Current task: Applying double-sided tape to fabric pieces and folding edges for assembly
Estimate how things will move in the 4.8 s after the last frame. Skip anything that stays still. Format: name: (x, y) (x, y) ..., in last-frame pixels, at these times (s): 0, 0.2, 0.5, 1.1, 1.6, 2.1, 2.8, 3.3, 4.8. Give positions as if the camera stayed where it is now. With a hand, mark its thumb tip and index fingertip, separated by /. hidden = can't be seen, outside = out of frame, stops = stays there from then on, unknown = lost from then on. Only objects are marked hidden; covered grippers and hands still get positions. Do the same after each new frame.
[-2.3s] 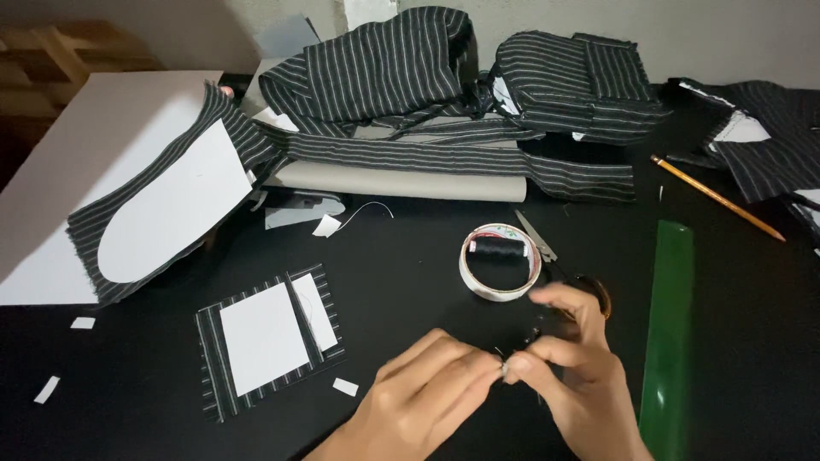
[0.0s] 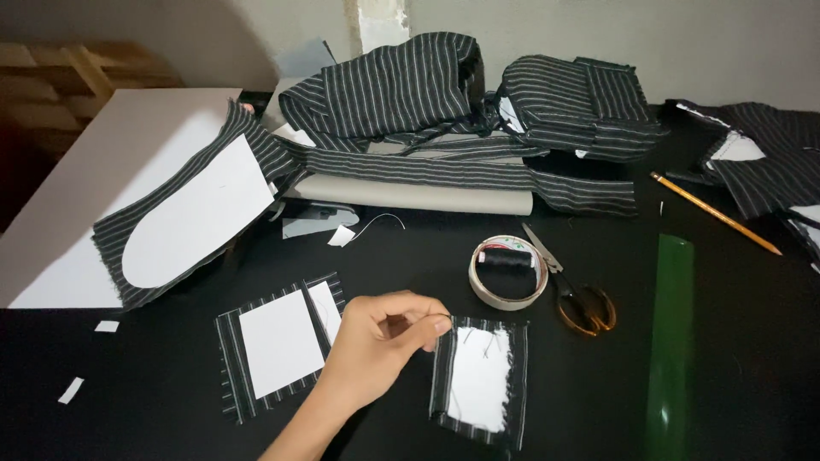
small pinstriped fabric piece with white backing: (479, 380) (489, 378) (492, 363) (495, 340) (493, 336) (495, 333) (494, 333) (494, 335) (494, 342)
left hand: (449, 322)/(451, 333) (458, 326)/(462, 326) (476, 352)/(477, 349) (483, 380)/(485, 368) (480, 385)/(485, 372) (477, 376)/(461, 384) (496, 386)/(485, 373) (487, 367)/(488, 366) (480, 378)/(480, 381)

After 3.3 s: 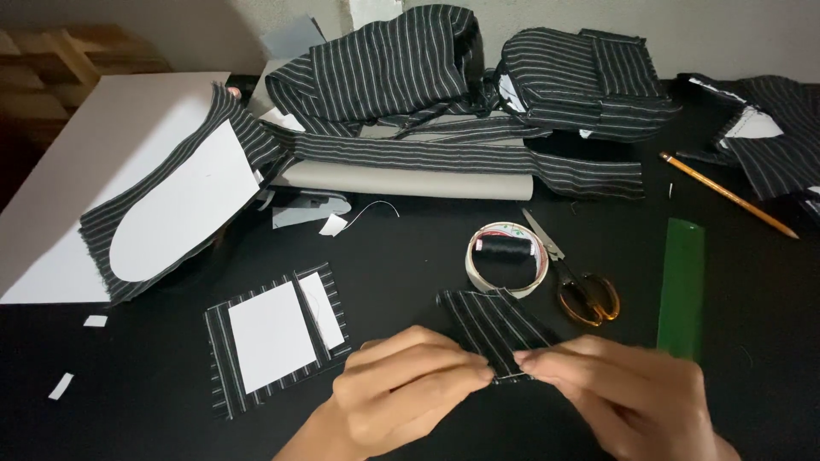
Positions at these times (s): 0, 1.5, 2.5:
small pinstriped fabric piece with white backing: (495, 332) (494, 339) (503, 347)
left hand: (485, 370)/(487, 368) (478, 380)/(478, 382) (495, 384)/(482, 398)
right hand: (554, 374)/(524, 363) (548, 371)/(522, 362) (552, 378)/(525, 394)

